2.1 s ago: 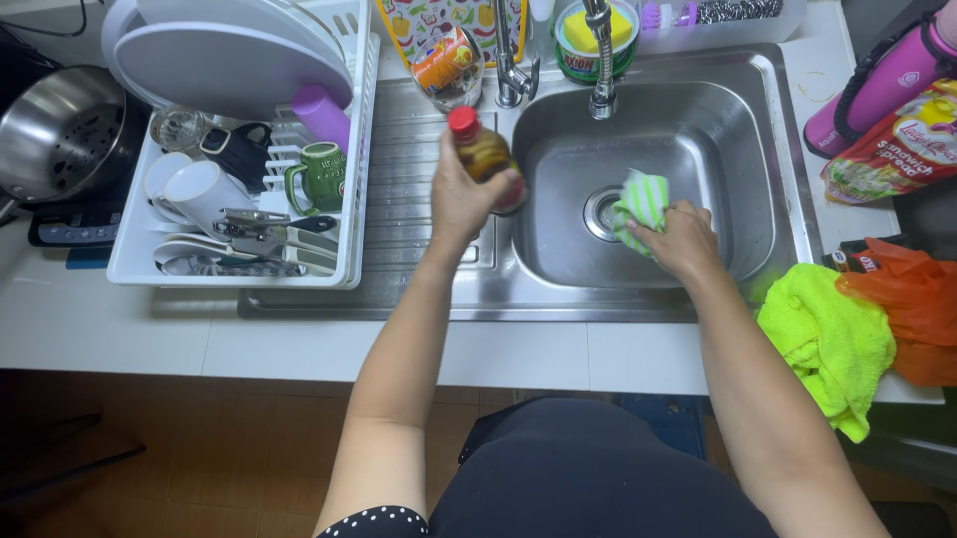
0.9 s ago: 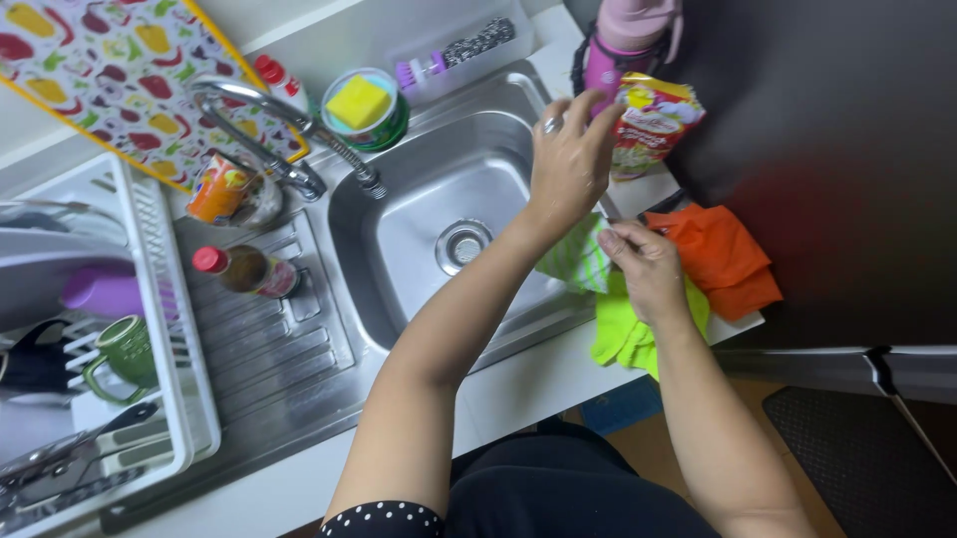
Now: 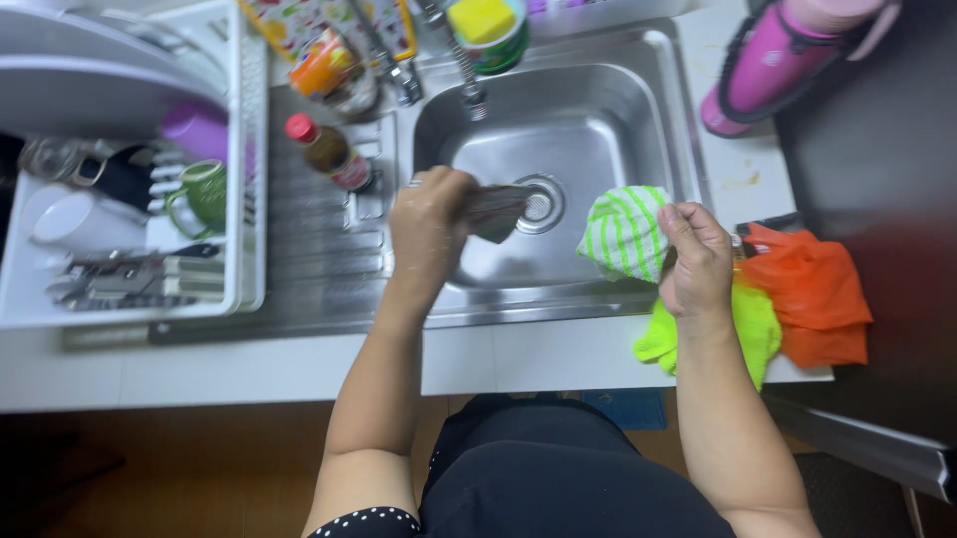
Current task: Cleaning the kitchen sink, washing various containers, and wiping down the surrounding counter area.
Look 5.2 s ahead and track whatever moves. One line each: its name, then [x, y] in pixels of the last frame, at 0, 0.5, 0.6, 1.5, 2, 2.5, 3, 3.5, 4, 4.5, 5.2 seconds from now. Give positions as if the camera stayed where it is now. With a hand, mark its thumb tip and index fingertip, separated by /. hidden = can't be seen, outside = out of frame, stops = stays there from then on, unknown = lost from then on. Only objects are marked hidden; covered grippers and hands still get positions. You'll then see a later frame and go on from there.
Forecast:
green and white striped cloth: [625, 233] [577, 231] [590, 229] [789, 192] [803, 121] [690, 192] [465, 304] [328, 400] [175, 311] [86, 278] [92, 235]
sandwich spread pouch: [496, 209] [340, 209] [334, 188] [339, 181] stops
pink water bottle: [781, 60] [781, 60] [781, 60] [781, 60] [827, 33] [682, 89] [353, 268] [179, 356] outside outside outside
left hand: [472, 201]/[475, 193] [307, 201]/[296, 191] [354, 200]/[323, 170] [729, 120]/[709, 75] [868, 75]/outside [708, 123]/[648, 12] [376, 308]/[253, 264] [162, 391]/[70, 365] outside outside outside
right hand: [669, 210]/[662, 210] [613, 204]/[609, 206] [625, 202]/[619, 198] [843, 177]/[843, 177] [860, 90]/[861, 100] [724, 156]/[730, 164] [472, 264]/[471, 265] [306, 333]/[307, 325] [145, 323]/[168, 315] [52, 266]/[52, 254] [61, 209]/[82, 186]

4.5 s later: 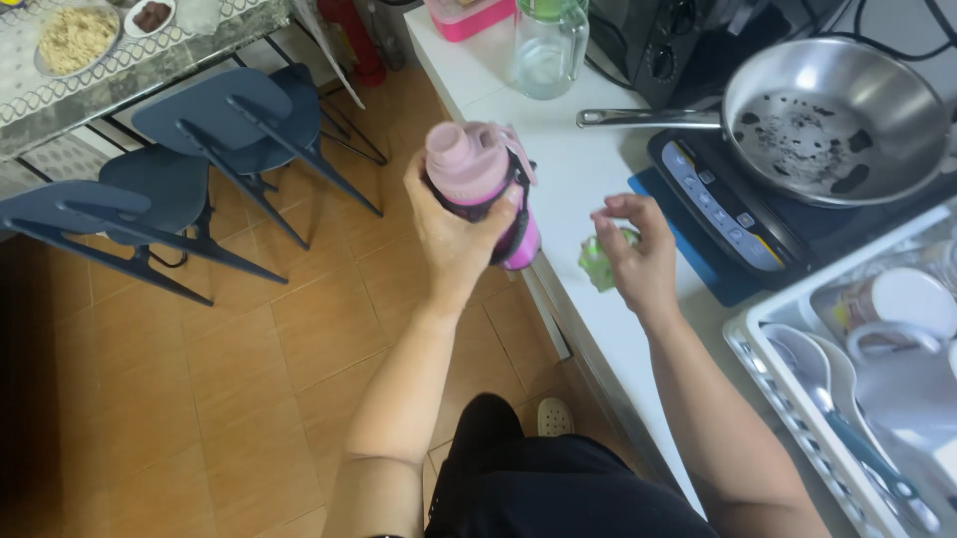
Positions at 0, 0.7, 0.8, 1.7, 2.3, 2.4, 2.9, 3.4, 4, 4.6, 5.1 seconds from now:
green and white striped cloth: [601, 259] [611, 167] [605, 162] [566, 187] [583, 311] [600, 361] outside outside outside outside outside
pink water bottle: [481, 191] [511, 37] [507, 33] [512, 39] [477, 65] stops
clear pitcher with green lid: [549, 42] [549, 42] [587, 18] [575, 69] [555, 201] [567, 240] [783, 421] outside outside outside outside
left hand: [516, 196]/[435, 150] [537, 63]/[483, 16] [535, 58]/[480, 11] [520, 92]/[469, 22] [482, 162]/[512, 163] [510, 189]/[544, 197] [680, 363]/[707, 378] outside outside outside outside
right hand: [596, 224]/[605, 209] [622, 124]/[657, 118] [615, 118]/[640, 124] [568, 143]/[572, 172] [589, 269]/[598, 295] [601, 324]/[612, 334] [782, 530]/[778, 537] outside outside outside outside

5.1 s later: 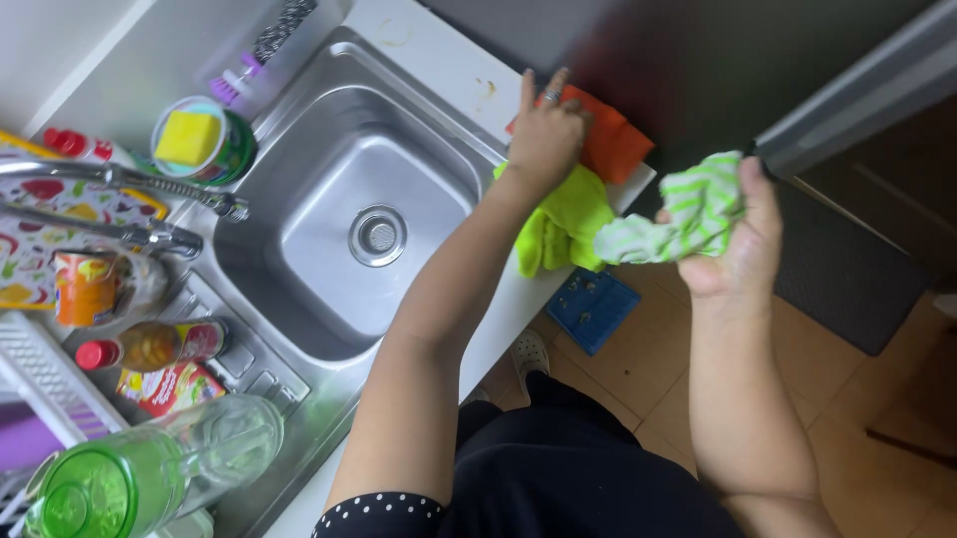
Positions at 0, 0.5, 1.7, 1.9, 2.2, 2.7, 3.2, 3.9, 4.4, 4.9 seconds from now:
green and white striped cloth: [688, 214] [621, 270] [706, 271] [695, 275] [620, 283] [450, 456] outside outside outside outside
orange plastic bag: [603, 134] [598, 187] [705, 203] [663, 216] [558, 252] [383, 502] outside outside outside outside
black Kopiko coffee sachets: [547, 143] [547, 143] [584, 135] [553, 98] [470, 244] outside outside outside outside outside
left hand: [576, 134]/[585, 116] [573, 216]/[577, 203] [548, 135]/[530, 123] [530, 102]/[515, 100] [378, 65]/[369, 73] outside outside outside outside outside
right hand: [776, 159]/[735, 166] [598, 239]/[628, 158] [750, 216]/[764, 199] [719, 228]/[728, 202] [609, 240]/[602, 218] [389, 465]/[365, 462] outside outside outside outside

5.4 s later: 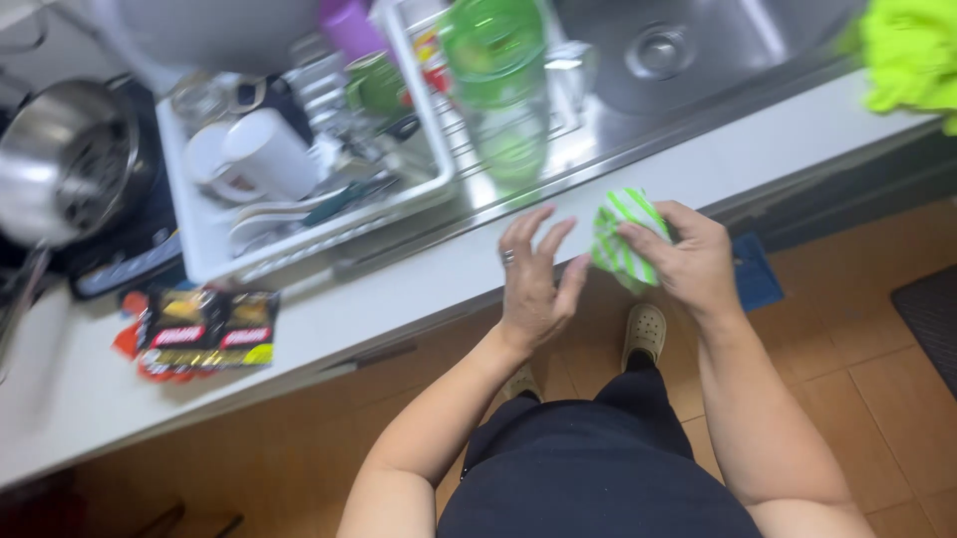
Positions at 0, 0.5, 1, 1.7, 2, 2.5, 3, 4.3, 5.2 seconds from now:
green and white striped cloth: [628, 238] outside outside stops
neon yellow-green towel: [912, 57] outside outside [944, 48] [894, 77] [785, 181] [745, 192] [755, 176] [747, 206]
left hand: [580, 256]/[562, 218] outside outside [785, 47]/[772, 31] [741, 101]/[752, 71] [663, 280]/[660, 251] [613, 198]/[582, 199] [624, 236]/[624, 203] [612, 250]/[594, 224]
right hand: [634, 222]/[630, 213] outside outside outside outside [892, 223]/[869, 183] [855, 159]/[876, 151] [922, 158]/[899, 135] [901, 183]/[911, 155]

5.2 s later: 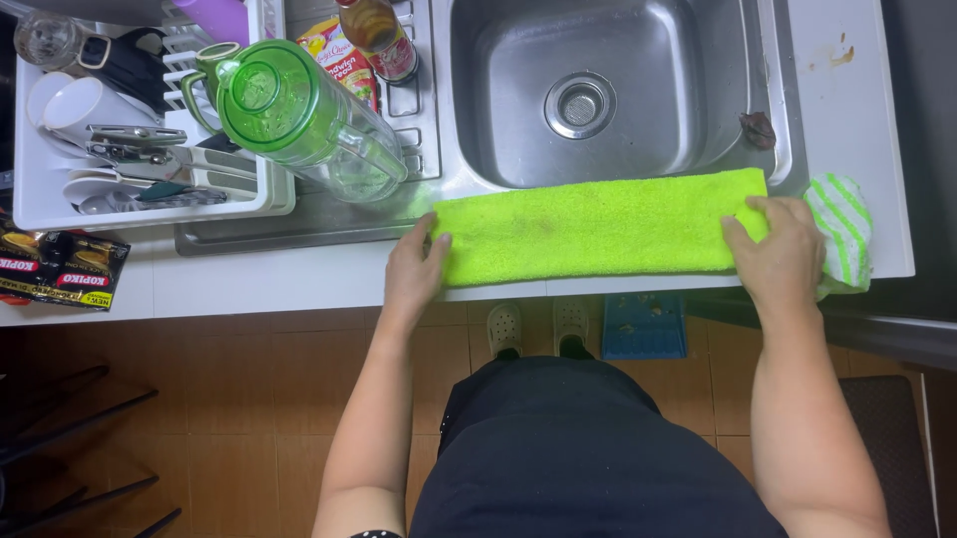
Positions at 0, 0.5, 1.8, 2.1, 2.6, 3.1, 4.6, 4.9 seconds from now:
green and white striped cloth: [840, 232] [860, 196] outside outside outside outside outside outside
neon yellow-green towel: [598, 227] [620, 192] stops
small brown scrap: [758, 130] [758, 130] outside hidden hidden hidden hidden hidden
left hand: [443, 246]/[433, 218] [548, 236]/[556, 210] outside outside outside [680, 30]/[678, 22] [680, 52]/[679, 49] [701, 57]/[699, 54]
right hand: [734, 233]/[747, 206] [808, 216]/[809, 203] [817, 35]/outside [813, 13]/outside [830, 41]/[873, 21] outside outside [802, 6]/outside

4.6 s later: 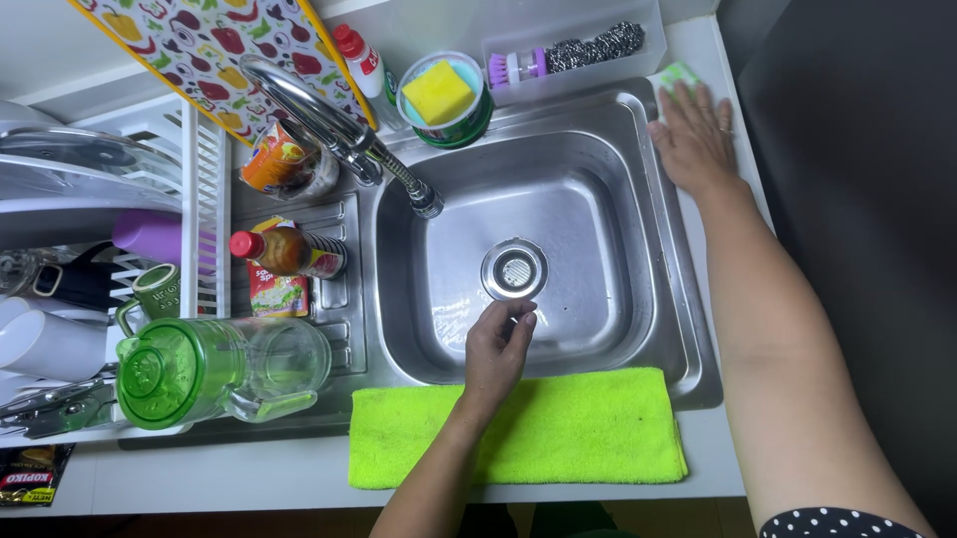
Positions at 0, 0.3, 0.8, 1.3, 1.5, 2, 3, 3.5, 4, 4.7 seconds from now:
green and white striped cloth: [680, 93] [668, 192] [686, 266] [638, 108] [695, 156] [774, 429] [915, 341] [831, 236] [840, 162] [853, 53]
left hand: [531, 313]/[533, 305] [550, 319]/[551, 310] [560, 338]/[562, 327] [524, 326]/[525, 317] [539, 333]/[540, 323] [590, 367]/[592, 357] [597, 430]/[606, 419] [601, 432]/[607, 420] [607, 432]/[614, 421] [609, 420]/[617, 414]
right hand: [656, 121]/[672, 83] [649, 233]/[652, 198] [646, 311]/[671, 263] [608, 144]/[625, 108] [663, 179]/[684, 147] [734, 439]/[763, 420] [881, 383]/[892, 373] [810, 298]/[823, 271] [954, 191]/[941, 190] [829, 124]/[862, 79]

